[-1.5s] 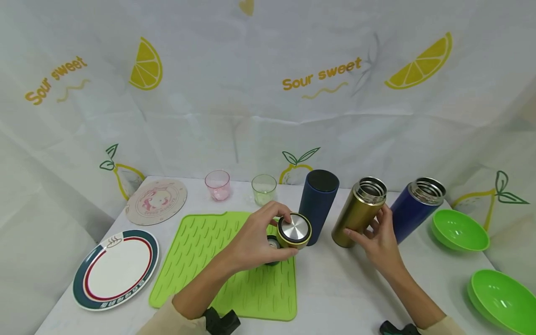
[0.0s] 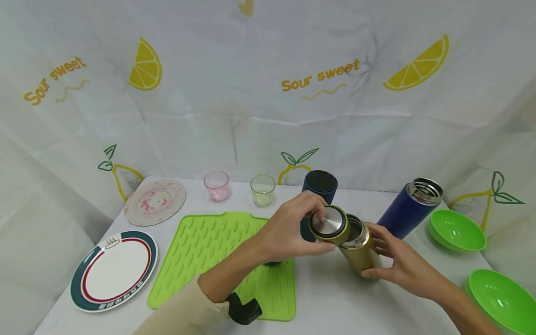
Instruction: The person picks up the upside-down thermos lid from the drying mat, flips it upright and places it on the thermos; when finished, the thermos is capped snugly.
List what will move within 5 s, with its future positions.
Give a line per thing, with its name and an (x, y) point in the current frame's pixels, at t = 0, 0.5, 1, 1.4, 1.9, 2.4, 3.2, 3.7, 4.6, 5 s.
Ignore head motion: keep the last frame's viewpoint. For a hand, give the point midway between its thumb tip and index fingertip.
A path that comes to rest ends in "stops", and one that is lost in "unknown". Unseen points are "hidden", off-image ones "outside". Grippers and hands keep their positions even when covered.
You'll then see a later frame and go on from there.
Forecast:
gold thermos lid with silver top: (329, 223) (343, 229) (341, 229) (339, 232) (339, 236) (337, 234) (335, 234) (335, 236) (332, 231) (332, 232)
left hand: (333, 236) (346, 243) (342, 242) (352, 241) (358, 246) (354, 240) (354, 241) (350, 243) (351, 237) (348, 237)

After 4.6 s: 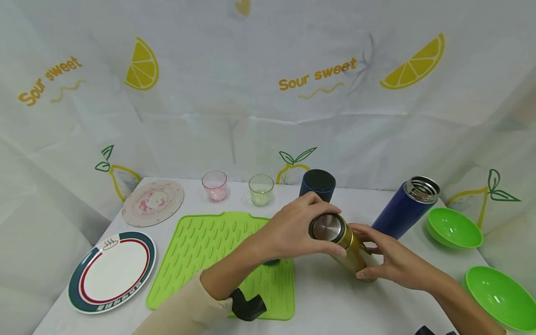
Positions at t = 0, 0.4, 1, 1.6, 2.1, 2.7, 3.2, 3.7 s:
gold thermos lid with silver top: (330, 230) (330, 231) (329, 230) (327, 232) (327, 240) (329, 234) (331, 233) (363, 202)
gold thermos body: (353, 257) (353, 256) (354, 256) (353, 257) (351, 260) (353, 257) (353, 256) (358, 231)
left hand: (349, 235) (346, 236) (348, 236) (347, 236) (346, 250) (348, 241) (348, 239) (311, 235)
right hand: (355, 250) (356, 250) (356, 251) (354, 252) (355, 253) (355, 253) (356, 252) (368, 228)

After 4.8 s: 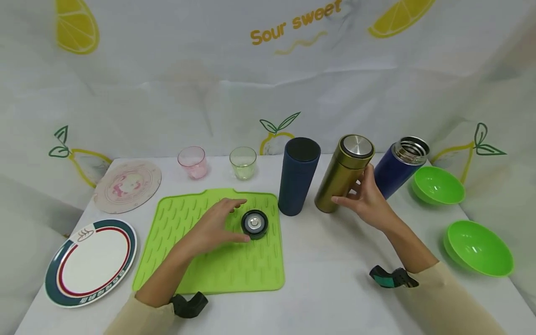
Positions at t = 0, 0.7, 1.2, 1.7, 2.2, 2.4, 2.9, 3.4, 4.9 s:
blue thermos lid with black top: (255, 223) (254, 223) (253, 223) (251, 218) (266, 210) (280, 211) (294, 215) stops
left hand: (254, 220) (264, 223) (265, 226) (263, 219) (276, 213) (288, 215) (302, 217) (296, 209) (302, 221)
right hand: (349, 178) (349, 177) (349, 178) (363, 191) (355, 202) (334, 205) (312, 216) (314, 218) (313, 222)

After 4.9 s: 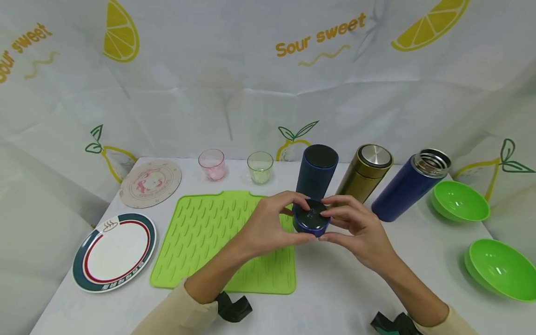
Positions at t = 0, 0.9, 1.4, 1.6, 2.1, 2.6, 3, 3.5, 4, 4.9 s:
blue thermos lid with black top: (311, 218) (295, 218) (296, 219) (297, 219) (298, 219) (312, 214) (347, 202) (361, 212) (362, 214) (356, 222)
glossy blue thermos body: (409, 185) (409, 185) (409, 185) (409, 187) (412, 192) (400, 218) (382, 232) (383, 243) stops
left hand: (317, 225) (302, 228) (303, 228) (304, 229) (306, 228) (319, 224) (352, 214) (366, 224) (367, 225) (372, 228)
right hand: (328, 227) (451, 183) (419, 190) (418, 190) (418, 194) (407, 221) (391, 231) (387, 236) stops

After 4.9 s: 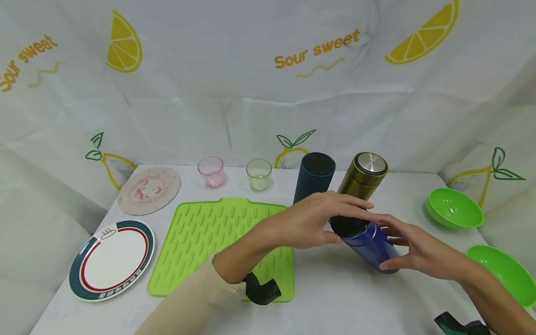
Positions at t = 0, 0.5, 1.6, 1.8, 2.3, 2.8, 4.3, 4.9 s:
left hand: (368, 233) (374, 232) (374, 230) (372, 233) (371, 234) (373, 230) (365, 248) (367, 242)

